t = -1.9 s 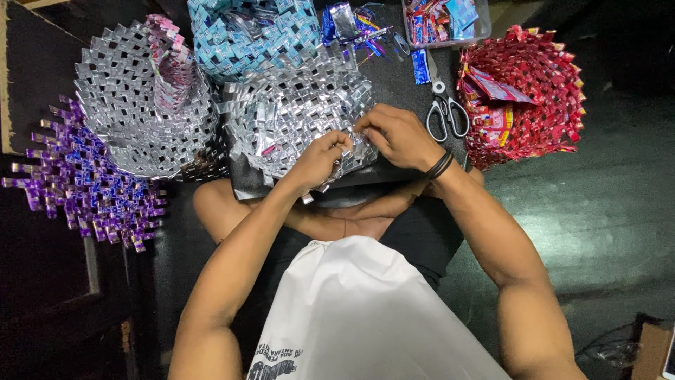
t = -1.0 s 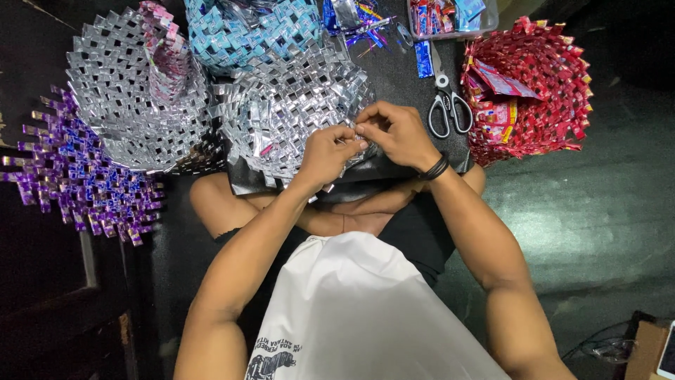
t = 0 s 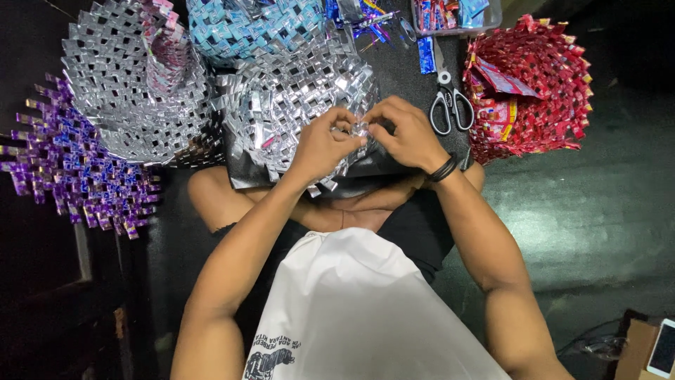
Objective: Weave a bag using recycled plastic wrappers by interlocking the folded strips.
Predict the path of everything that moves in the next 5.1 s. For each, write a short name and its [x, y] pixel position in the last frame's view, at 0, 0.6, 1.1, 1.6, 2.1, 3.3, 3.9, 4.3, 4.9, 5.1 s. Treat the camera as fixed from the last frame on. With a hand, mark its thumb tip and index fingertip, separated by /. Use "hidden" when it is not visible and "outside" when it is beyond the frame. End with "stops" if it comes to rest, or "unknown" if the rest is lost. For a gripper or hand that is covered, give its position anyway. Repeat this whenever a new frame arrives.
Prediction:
left hand: [366, 141]/[354, 121] [357, 155]/[354, 124] [350, 144]/[344, 133] [346, 149]/[340, 142] [345, 150]/[342, 137] [343, 128]/[346, 114] [365, 124]/[362, 129] [353, 125]/[357, 132] [359, 128]/[359, 128] [367, 139]/[356, 122]
right hand: [370, 126]/[365, 122] [366, 133]/[367, 138] [369, 131]/[373, 137] [366, 135]/[373, 139] [366, 130]/[369, 132] [359, 134]/[358, 128] [372, 135]/[375, 132] [361, 150]/[361, 148] [377, 140]/[383, 132] [378, 138]/[380, 130]

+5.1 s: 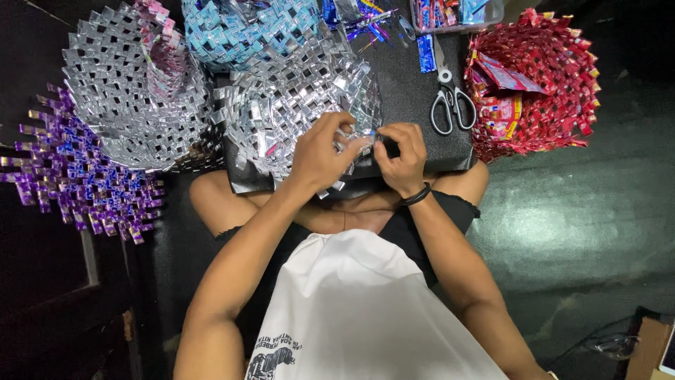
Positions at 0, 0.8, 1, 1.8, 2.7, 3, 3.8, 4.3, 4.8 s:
left hand: [366, 140]/[354, 123] [355, 140]/[356, 138] [351, 140]/[357, 137] [334, 143]/[344, 143] [339, 151]/[336, 152] [337, 152]/[329, 158] [362, 155]/[341, 128] [361, 141]/[343, 125] [351, 133]/[346, 133]
right hand: [377, 138]/[379, 130] [377, 131]/[379, 139] [375, 134]/[377, 134] [360, 149]/[360, 135] [351, 151]/[364, 135] [353, 153]/[365, 137] [355, 150]/[362, 138] [363, 148]/[358, 131] [365, 144]/[364, 129]

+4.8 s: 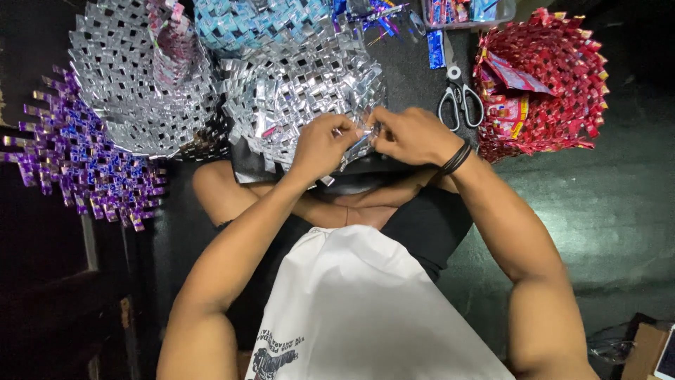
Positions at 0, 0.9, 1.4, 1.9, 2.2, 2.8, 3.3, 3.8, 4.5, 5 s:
left hand: [360, 131]/[354, 131] [354, 138]/[357, 122] [355, 146]/[362, 129] [367, 122]/[378, 114] [373, 112]/[372, 115] stops
right hand: [373, 142]/[373, 127] [366, 141]/[365, 135] [360, 146]/[359, 138] [382, 127]/[378, 123] [388, 120]/[385, 117] [385, 115]/[386, 115] [383, 114]/[382, 114] [383, 114]/[381, 116] [381, 116]/[382, 118] [381, 117]/[378, 111]

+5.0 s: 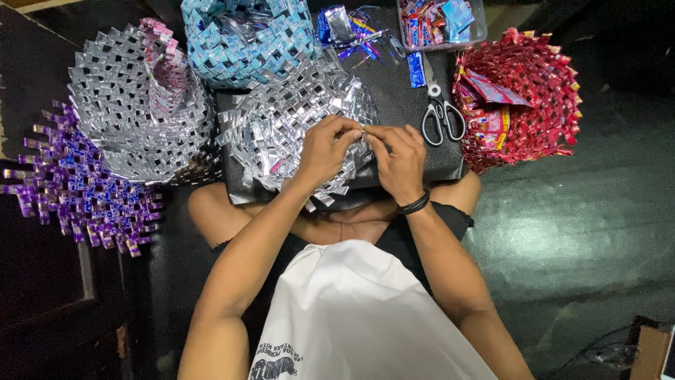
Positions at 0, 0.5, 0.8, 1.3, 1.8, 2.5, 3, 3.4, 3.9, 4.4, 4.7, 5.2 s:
left hand: [360, 130]/[360, 129] [358, 129]/[358, 129] [357, 132]/[360, 128] [356, 131]/[357, 128] [356, 132]/[356, 130] [357, 132]/[357, 130] [358, 132]/[360, 130] [357, 130]/[359, 127] [359, 131]/[358, 128] [354, 130]/[346, 127] [354, 130]/[343, 129] [355, 133]/[349, 120]
right hand: [368, 135]/[365, 130] [370, 137]/[368, 135] [370, 135]/[366, 134] [370, 135]/[370, 140] [370, 138]/[371, 142] [370, 137]/[372, 141] [368, 137]/[372, 135] [367, 134]/[369, 133] [368, 135]/[372, 133] [361, 135]/[361, 136] [355, 134]/[360, 138] [362, 132]/[364, 131]

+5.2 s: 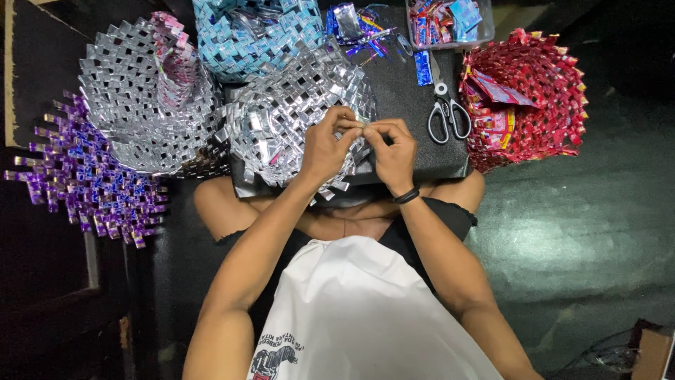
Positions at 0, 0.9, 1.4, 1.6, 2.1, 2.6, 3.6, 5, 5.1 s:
unfinished silver woven wrapper bag: [298, 120] [301, 120] [297, 119] [297, 119] [297, 118] [295, 116] [318, 142] [347, 169] [348, 169]
left hand: [359, 130]/[354, 117] [357, 125]/[360, 119] [358, 125]/[350, 123] [356, 125]/[349, 121] [357, 127]/[352, 123] [361, 127]/[358, 122] [390, 122]/[387, 119] [369, 105]/[371, 113] [371, 107]/[371, 113]
right hand: [366, 129]/[368, 129] [368, 129]/[367, 130] [366, 128]/[369, 129] [365, 128]/[365, 124] [370, 128]/[375, 136] [365, 133]/[377, 130] [394, 127]/[391, 126] [381, 111]/[382, 102] [381, 112]/[380, 101]

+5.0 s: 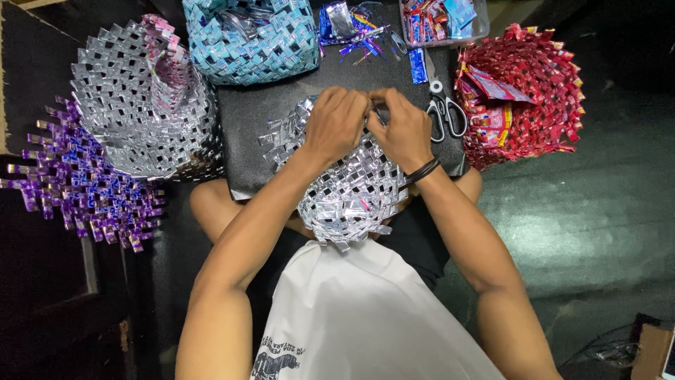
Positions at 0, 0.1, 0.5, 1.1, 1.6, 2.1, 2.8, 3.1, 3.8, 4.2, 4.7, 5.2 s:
unfinished silver woven wrapper bag: [340, 171] [340, 170] [340, 169] [340, 169] [340, 170] [340, 172] [332, 175] [338, 176] [338, 176] [336, 175] [331, 175] [327, 177]
left hand: [360, 106]/[362, 114] [361, 108]/[362, 113] [357, 108]/[360, 114] [355, 113]/[353, 100] [355, 109]/[348, 102] [356, 118]/[357, 100] [349, 112]/[348, 115] [350, 116]/[351, 122] [346, 121]/[353, 125] [345, 119]/[352, 123] [348, 116]/[348, 117] [341, 127]/[338, 119]
right hand: [372, 112]/[373, 102] [372, 113]/[371, 102] [373, 110]/[372, 108] [368, 108]/[368, 111] [362, 108]/[361, 111] [367, 115]/[368, 112] [357, 124]/[362, 121] [362, 121]/[372, 121] [364, 114]/[373, 117] [362, 118]/[366, 121] [359, 117]/[359, 117] [354, 120]/[352, 119]

